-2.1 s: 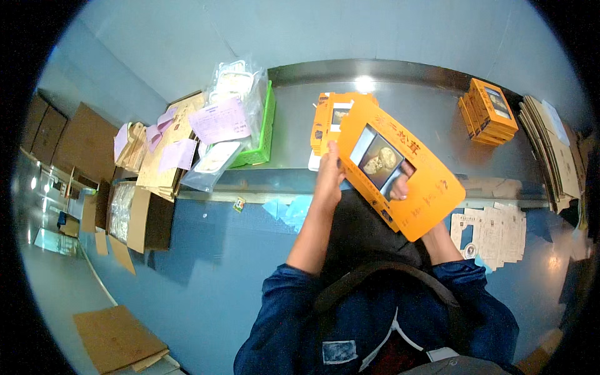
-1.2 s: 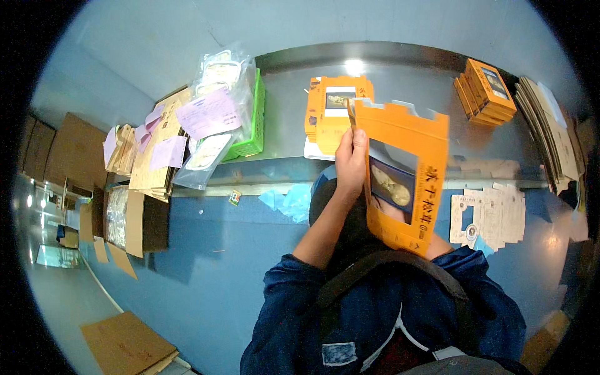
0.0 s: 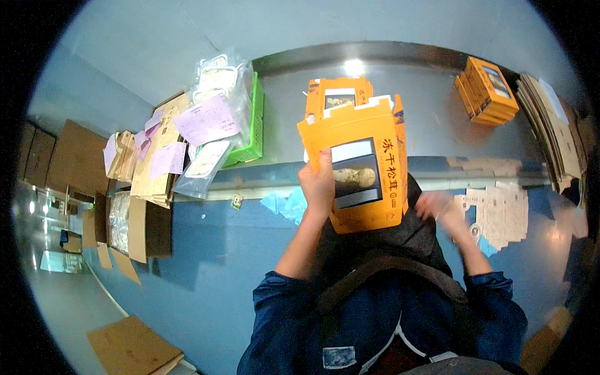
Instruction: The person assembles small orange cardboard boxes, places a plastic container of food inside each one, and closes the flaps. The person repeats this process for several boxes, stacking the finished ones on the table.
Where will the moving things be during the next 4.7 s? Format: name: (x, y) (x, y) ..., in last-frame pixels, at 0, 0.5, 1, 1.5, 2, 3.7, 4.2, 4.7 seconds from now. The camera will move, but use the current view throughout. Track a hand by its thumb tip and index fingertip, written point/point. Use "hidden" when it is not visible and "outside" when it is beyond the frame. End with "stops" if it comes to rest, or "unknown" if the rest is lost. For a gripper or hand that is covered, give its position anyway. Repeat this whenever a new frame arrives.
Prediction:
orange cardboard box with window: (358, 167) (361, 189) (362, 196) (371, 210) (365, 221) (369, 213) (358, 216) (358, 218)
left hand: (326, 148)/(331, 152) (336, 192)/(332, 187) (335, 186)/(324, 166) (341, 204)/(336, 180) (360, 199)/(371, 195) (328, 182)/(340, 181) (308, 199)/(316, 202) (329, 212)/(317, 196)
right hand: (424, 205)/(417, 203) (392, 193)/(391, 178) (401, 207)/(401, 179) (398, 182)/(402, 176) (392, 196)/(393, 191) (409, 176)/(401, 171) (409, 188)/(410, 189) (394, 198)/(397, 177)

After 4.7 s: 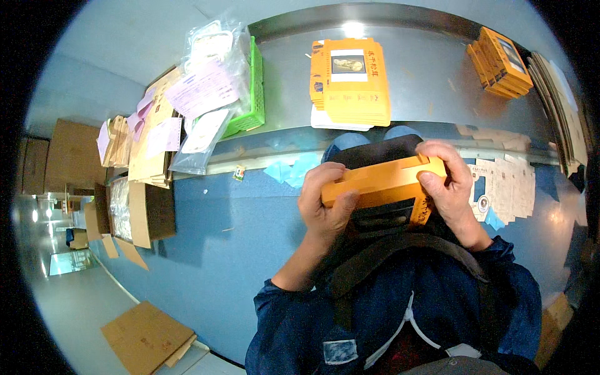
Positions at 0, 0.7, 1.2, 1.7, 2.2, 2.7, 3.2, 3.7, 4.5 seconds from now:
orange cardboard box with window: (384, 193) (391, 201) (390, 196) (405, 194) (402, 196) (407, 188) (407, 188) (407, 180) (404, 187)
left hand: (351, 186)/(337, 168) (357, 207)/(342, 185) (374, 213)/(323, 169) (390, 215)/(364, 193) (389, 220)/(358, 174) (385, 202)/(366, 167) (367, 192)/(361, 171) (376, 189)/(355, 143) (359, 171)/(361, 143)
right hand: (424, 172)/(425, 148) (436, 177)/(432, 169) (456, 170)/(448, 158) (466, 192)/(459, 167) (422, 205)/(446, 157) (430, 189)/(450, 161) (455, 174)/(454, 158) (444, 181)/(461, 146) (445, 191)/(460, 176)

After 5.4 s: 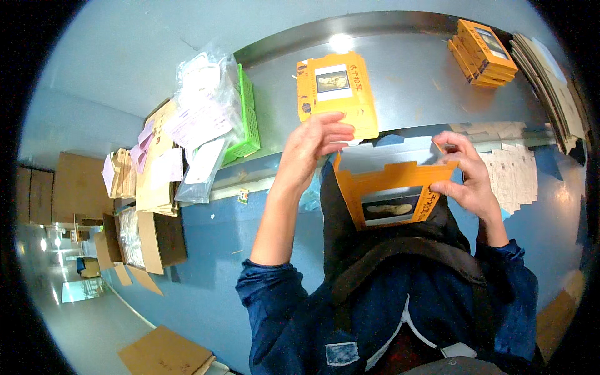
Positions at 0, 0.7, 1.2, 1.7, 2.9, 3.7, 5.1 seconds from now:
orange cardboard box with window: (394, 186) (393, 188) (394, 187) (395, 187) (392, 185) (393, 190) (394, 201)
left hand: (325, 119)/(343, 117) (354, 165)/(358, 149) (347, 161)/(341, 152) (365, 177)/(362, 173) (368, 176)/(359, 165) (360, 176)/(358, 165) (371, 191)/(375, 175)
right hand: (436, 188)/(440, 163) (436, 161)/(430, 153) (444, 153)/(443, 153) (429, 171)/(434, 161) (433, 161)/(430, 156) (428, 165)/(427, 162) (421, 182)/(421, 173)

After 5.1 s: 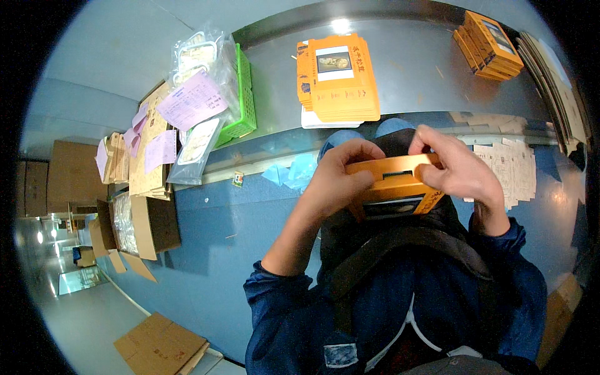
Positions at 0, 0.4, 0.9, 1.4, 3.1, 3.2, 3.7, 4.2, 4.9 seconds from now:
orange cardboard box with window: (396, 186) (397, 186) (403, 142) (272, 205) (353, 129) (358, 127) (377, 127) (437, 154) (391, 162)
white food tray in clear plastic bag: (197, 144) (197, 144) (197, 144) (197, 144) (433, 98) (434, 103) (371, 133) (429, 174) (398, 179)
left hand: (371, 174)/(376, 158) (377, 198)/(366, 149) (311, 127)/(321, 110) (255, 236)/(263, 223) (298, 146)/(324, 130) (304, 140)/(331, 125) (322, 129)/(340, 124) (338, 158)/(333, 144) (321, 148)/(338, 135)
right hand: (425, 167)/(424, 157) (449, 140)/(431, 127) (408, 98)/(404, 89) (234, 147)/(249, 128) (498, 57)/(485, 55) (493, 57)/(481, 58) (421, 79)/(411, 83) (409, 109)/(387, 97) (446, 124)/(418, 117)

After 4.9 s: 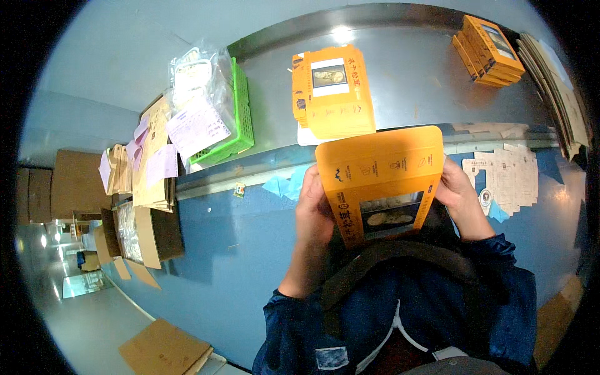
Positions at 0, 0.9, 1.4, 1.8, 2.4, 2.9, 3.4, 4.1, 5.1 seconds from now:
orange cardboard box with window: (382, 186) (370, 192) (378, 208) (372, 213) (377, 220) (374, 199) (371, 209) (373, 198) (504, 28)
left hand: (312, 173)/(329, 158) (307, 178)/(320, 159) (350, 207)/(344, 213) (351, 211)/(351, 212) (356, 266)/(361, 234) (355, 211)/(339, 183) (365, 226)/(344, 201) (342, 186)/(342, 184) (320, 136)/(324, 136)
right hand: (440, 145)/(412, 137) (426, 149)/(425, 146) (419, 184)/(417, 179) (415, 183)/(421, 187) (442, 251)/(425, 220) (416, 194)/(418, 166) (398, 208)/(418, 186) (407, 169)/(406, 153) (521, 54)/(519, 61)

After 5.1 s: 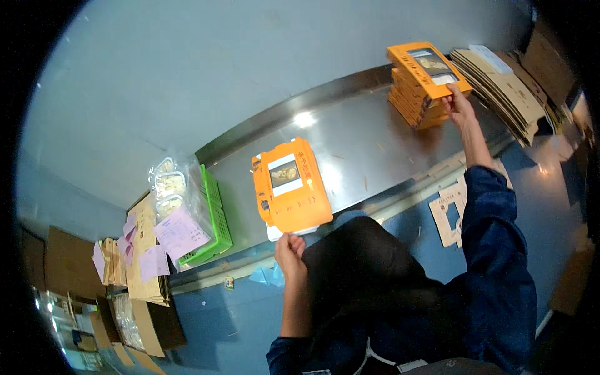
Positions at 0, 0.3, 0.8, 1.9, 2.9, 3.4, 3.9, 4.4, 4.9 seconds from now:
orange cardboard box with window: (429, 68) (426, 81) stops
orange cardboard box with window: (290, 184) (290, 184) (289, 185) (330, 228) (360, 226) (351, 248) (342, 264) (325, 249) (324, 271)
left hand: (287, 231)/(291, 230) (279, 237)/(268, 238) (272, 239)/(259, 237) (277, 239)/(277, 230) (265, 239)/(272, 223) (322, 235)/(314, 225) (300, 235)/(286, 229) (281, 239)/(284, 231) (290, 283)/(289, 274)
right hand: (451, 85)/(452, 93) (414, 106)/(423, 115) (296, 218)/(292, 193) (381, 184)/(374, 184) (371, 208)/(347, 209) (367, 260)/(346, 257) (383, 285)/(360, 230) (365, 226)/(361, 210) (377, 240)/(361, 228)

